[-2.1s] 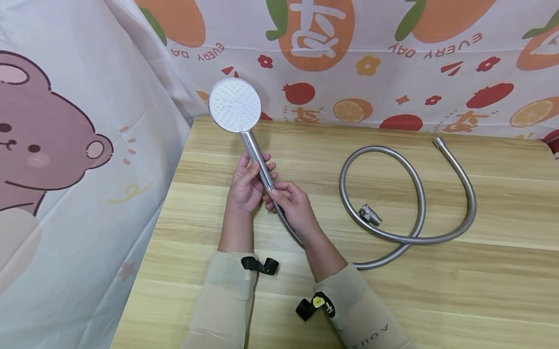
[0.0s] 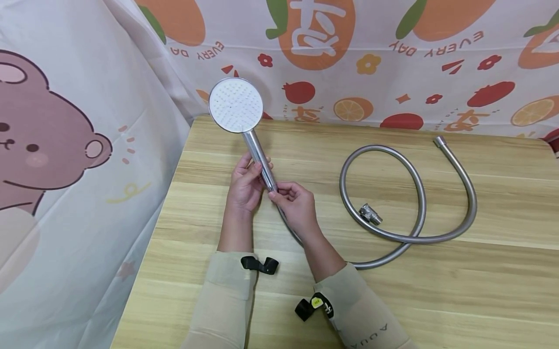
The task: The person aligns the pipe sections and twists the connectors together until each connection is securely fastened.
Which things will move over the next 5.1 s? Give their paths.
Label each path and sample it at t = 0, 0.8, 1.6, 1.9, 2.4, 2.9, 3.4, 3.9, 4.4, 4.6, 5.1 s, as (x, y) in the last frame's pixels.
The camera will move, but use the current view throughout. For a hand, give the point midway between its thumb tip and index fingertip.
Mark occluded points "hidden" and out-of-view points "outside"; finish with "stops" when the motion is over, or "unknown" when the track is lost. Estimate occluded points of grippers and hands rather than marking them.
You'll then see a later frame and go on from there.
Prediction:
chrome shower head with white face: (247, 131) (248, 132) (245, 136) (245, 138) (249, 143) (250, 144) stops
left hand: (245, 155) (244, 154) (243, 154) (245, 157) (245, 158) (243, 160) (246, 163) stops
right hand: (256, 189) (257, 188) (256, 188) (255, 189) (255, 191) (255, 192) (253, 195) (253, 198) (254, 199) (254, 199) (288, 187)

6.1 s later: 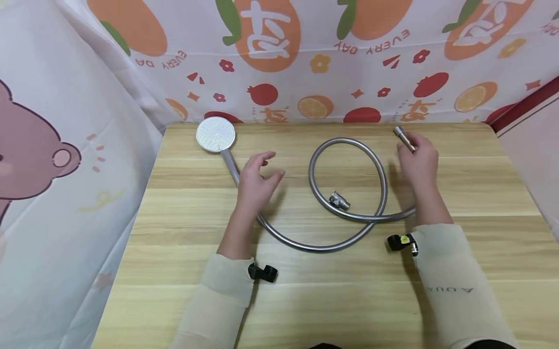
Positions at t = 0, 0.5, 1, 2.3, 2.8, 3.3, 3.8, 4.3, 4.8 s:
flexible metal shower hose: (343, 141) (342, 141) (342, 141) (343, 144) (343, 144) (344, 156) (343, 162) stops
small chrome valve connector: (339, 202) (339, 202) (338, 201) (338, 195) (331, 182) (322, 169) (317, 165) stops
left hand: (265, 162) (311, 184) (324, 194) (324, 198) (315, 184) (302, 165) stops
right hand: (390, 137) (395, 141) (390, 143) (388, 150) (374, 141) (352, 144) (344, 153) (333, 163) (321, 170)

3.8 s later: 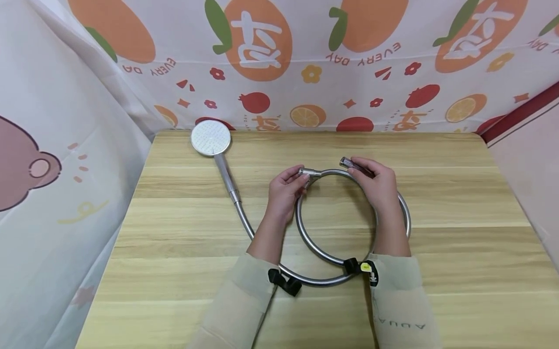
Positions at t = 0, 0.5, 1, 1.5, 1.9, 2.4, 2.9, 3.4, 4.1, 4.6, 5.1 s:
right hand: (336, 163) (325, 172) (313, 179) stops

